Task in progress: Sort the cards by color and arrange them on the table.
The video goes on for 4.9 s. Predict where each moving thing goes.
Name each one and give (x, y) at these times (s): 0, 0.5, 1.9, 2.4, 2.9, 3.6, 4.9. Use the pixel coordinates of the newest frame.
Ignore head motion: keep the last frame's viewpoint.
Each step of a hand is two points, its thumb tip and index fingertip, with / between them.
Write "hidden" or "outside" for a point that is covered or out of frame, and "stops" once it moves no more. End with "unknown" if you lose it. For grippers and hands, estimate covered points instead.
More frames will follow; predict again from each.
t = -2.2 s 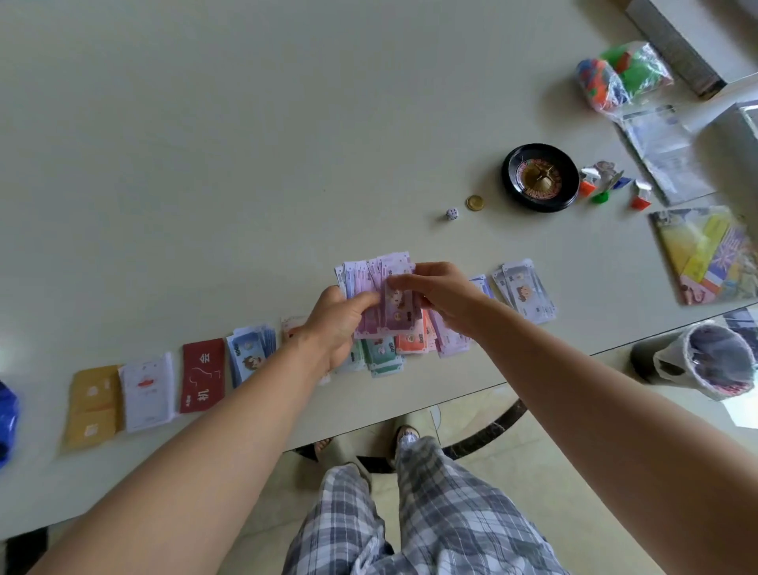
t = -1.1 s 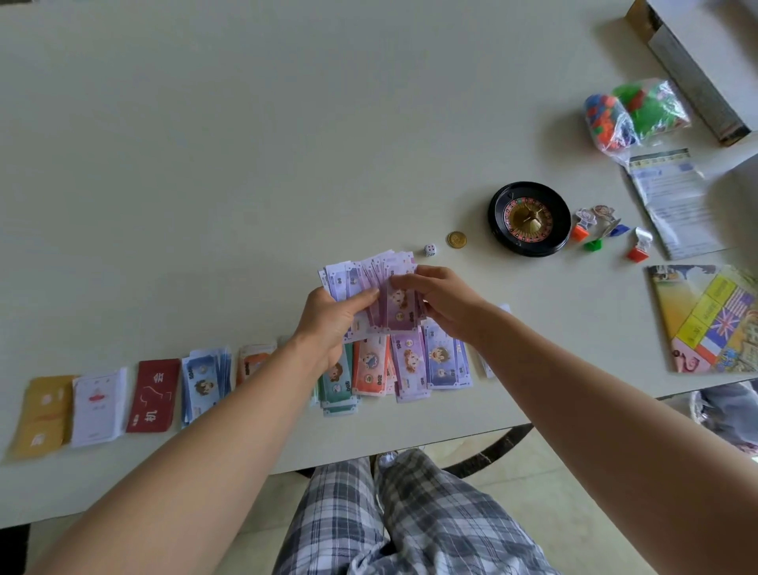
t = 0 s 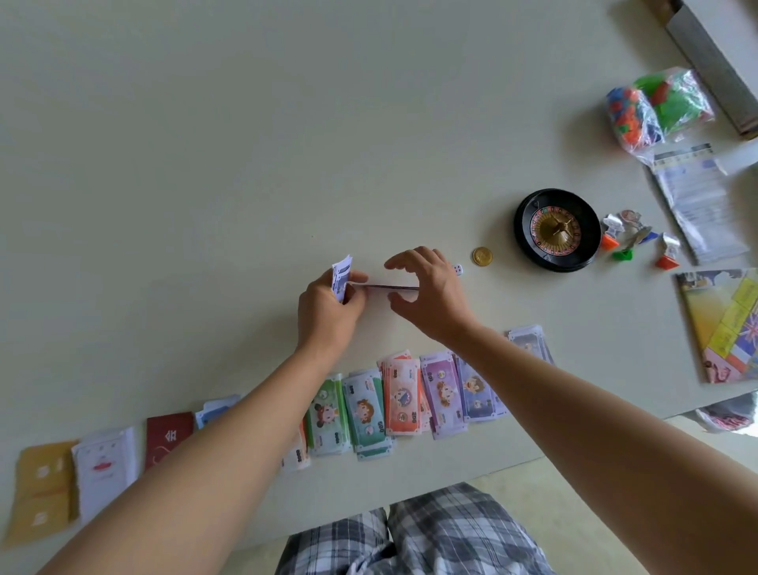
pink-purple play money bundle: (385, 287) (388, 283) (442, 376) (434, 379) (435, 389) stops
blue-violet play money bundle: (341, 279) (345, 275) (395, 356) (396, 384) (442, 364) (476, 346) (477, 338)
pale gray play money bundle: hidden hidden hidden hidden hidden (447, 333) (424, 325)
left hand: (360, 285)/(365, 280) (363, 278)/(369, 274) (412, 369)/(418, 385) (404, 369)/(411, 386) (441, 359)/(456, 363) (463, 347)/(476, 351) (467, 345)/(444, 334)
right hand: (393, 295)/(388, 269) (398, 290)/(389, 280) (457, 378)/(461, 371) (458, 376)/(463, 374) (452, 341)/(448, 339) (472, 335)/(473, 334) (474, 327)/(470, 319)

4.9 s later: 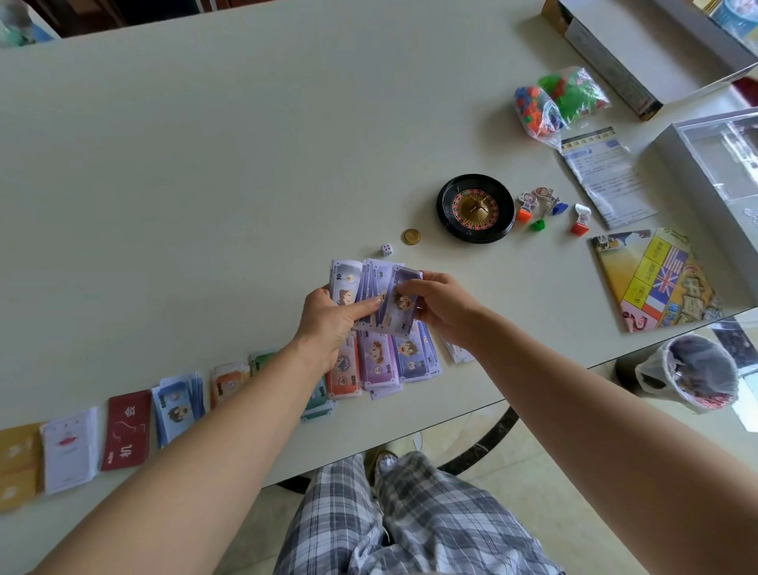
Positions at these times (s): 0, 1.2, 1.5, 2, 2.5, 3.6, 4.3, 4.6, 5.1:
blue-violet play money bundle: (397, 299) (349, 264) (365, 266) (371, 257) (405, 306) (415, 338) (417, 347) stops
pale gray play money bundle: (345, 288) (327, 257) (332, 261) (327, 254) (364, 282) (367, 320) (383, 292) (368, 283) (365, 283)
left hand: (384, 302)/(365, 296) (344, 260)/(336, 260) (342, 266)/(345, 260) (341, 253)/(338, 264) (375, 289)/(371, 300) (383, 330)/(391, 335) (370, 284)/(380, 300) (351, 286)/(360, 279) (354, 284)/(359, 273)
right hand: (397, 291)/(392, 284) (346, 257)/(343, 257) (370, 272)/(361, 253) (375, 259)/(366, 250) (405, 296)/(407, 294) (434, 329)/(440, 339) (399, 280)/(399, 283) (388, 278)/(386, 279) (386, 280)/(377, 275)

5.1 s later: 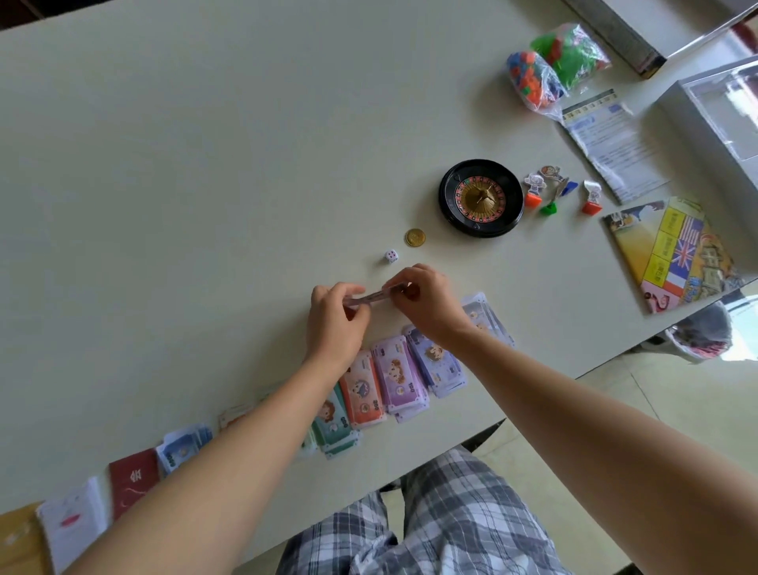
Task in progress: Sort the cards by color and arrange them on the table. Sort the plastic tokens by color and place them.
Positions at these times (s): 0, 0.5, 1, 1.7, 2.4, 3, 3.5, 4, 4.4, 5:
pale gray play money bundle: (373, 298) (421, 270) (482, 330) stops
clear zip bag with red seal: (535, 82) (535, 82) (535, 82) (535, 82) (535, 82) (540, 65) (408, 168) (257, 315) (245, 310) (266, 295)
bunch of multicolored plastic tokens: (529, 78) (529, 78) (529, 78) (529, 78) (529, 78) (541, 56) (400, 159) (254, 324) (269, 336) (281, 327)
left hand: (363, 302)/(365, 287) (415, 277)/(413, 276) (448, 339)/(452, 332) (460, 337)/(465, 332) (520, 160)/(528, 154) (511, 116)/(515, 107) (403, 148)/(403, 150) (247, 312)/(227, 314) (239, 284)/(239, 317) (249, 289)/(224, 281)
right hand: (395, 291)/(385, 287) (433, 262)/(440, 265) (481, 313)/(489, 315) (485, 324)/(479, 321) (548, 150)/(544, 124) (561, 66)/(555, 58) (449, 156)/(450, 153) (278, 308)/(285, 307) (240, 324)/(250, 314) (294, 244)/(272, 257)

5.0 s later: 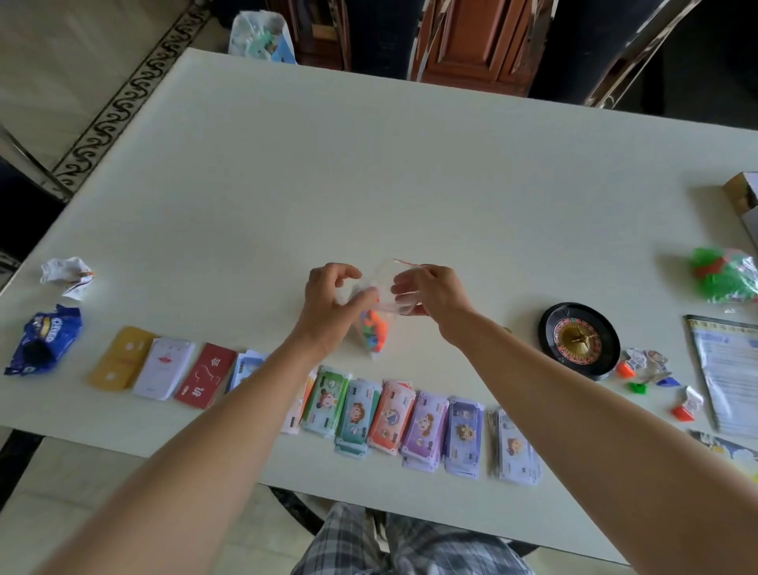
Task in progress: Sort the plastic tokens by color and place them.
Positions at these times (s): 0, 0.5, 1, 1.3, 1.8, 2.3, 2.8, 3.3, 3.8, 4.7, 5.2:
clear zip bag with red seal: (379, 302) (362, 290) (315, 265) (293, 251) (314, 251) (322, 238) (329, 227) (418, 240) stops
bunch of multicolored plastic tokens: (373, 330) (369, 314) (340, 273) (320, 247) (318, 253) (313, 266) (305, 264) stops
left hand: (380, 291)/(365, 277) (352, 286)/(347, 286) (281, 279)/(263, 257) (264, 271)/(262, 248) (292, 280)/(289, 265) (314, 254)/(307, 221) (318, 223)/(316, 217) (291, 267)/(297, 252) (263, 288)/(266, 268) (262, 271)/(268, 274) (272, 268)/(270, 275)
right hand: (418, 283)/(399, 281) (416, 273)/(408, 278) (330, 264)/(346, 266) (310, 243)/(329, 235) (320, 249)/(339, 220) (347, 247)/(335, 224) (340, 258)/(340, 246) (407, 264)/(401, 266) (352, 290)/(349, 282) (356, 280)/(350, 285) (329, 288)/(338, 294)

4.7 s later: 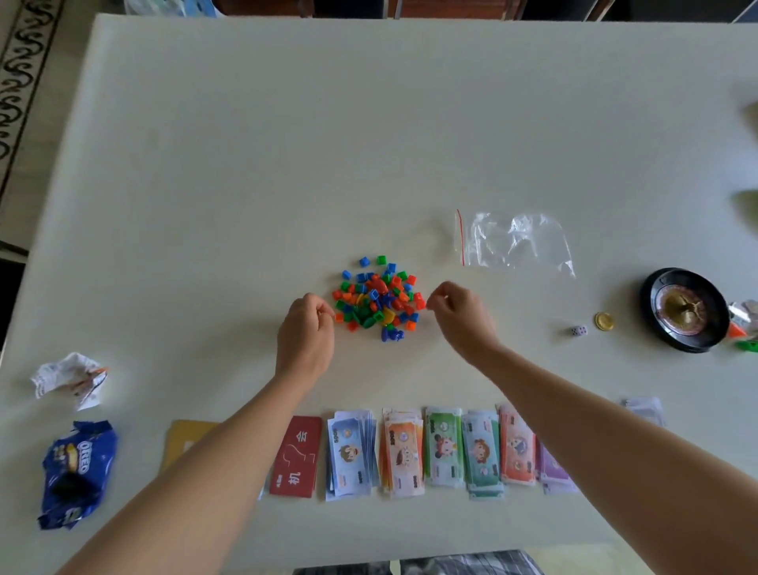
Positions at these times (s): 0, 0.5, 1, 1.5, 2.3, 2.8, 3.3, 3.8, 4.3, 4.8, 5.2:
left hand: (319, 313)/(326, 314) (330, 305)/(330, 315) (342, 312)/(349, 296) (350, 303)/(351, 293) (404, 277)/(400, 283) (340, 276)/(354, 271) (354, 314)/(355, 316) (337, 323)/(340, 309) (347, 298)/(337, 294) (332, 287)/(346, 300) (355, 287)/(345, 292)
right hand: (435, 299)/(429, 305) (405, 314)/(415, 318) (418, 295)/(394, 285) (419, 288)/(409, 298) (422, 302)/(425, 301) (451, 293)/(443, 293) (440, 285)/(424, 291) (406, 305)/(383, 292) (408, 302)/(402, 301) (403, 312)/(410, 315) (405, 317)/(411, 311)

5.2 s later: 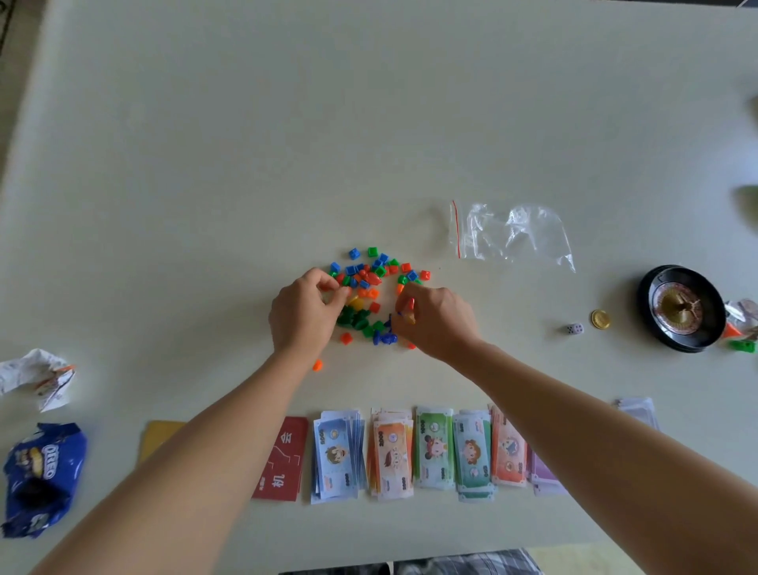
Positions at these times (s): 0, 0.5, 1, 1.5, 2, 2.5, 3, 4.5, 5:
handful of orange plastic tokens: hidden hidden hidden hidden (305, 307) (299, 336) (293, 364) (140, 276) (121, 284)
handful of orange plastic tokens: (409, 305) (406, 287) (417, 289) (412, 291) (407, 292) (393, 314) (380, 336) (165, 274) (171, 270)
left hand: (344, 282)/(334, 286) (332, 276)/(332, 296) (352, 279)/(352, 295) (362, 277)/(352, 279) (290, 290)/(319, 296) (341, 349)/(310, 353) (290, 338)/(299, 355) (135, 284)/(129, 271) (110, 305)/(112, 260)
right hand: (397, 314)/(403, 307) (403, 283)/(412, 280) (415, 263)/(408, 285) (376, 289)/(384, 285) (409, 279)/(391, 291) (414, 309)/(412, 323) (368, 322)/(361, 334) (168, 289)/(139, 259) (195, 290)/(197, 242)

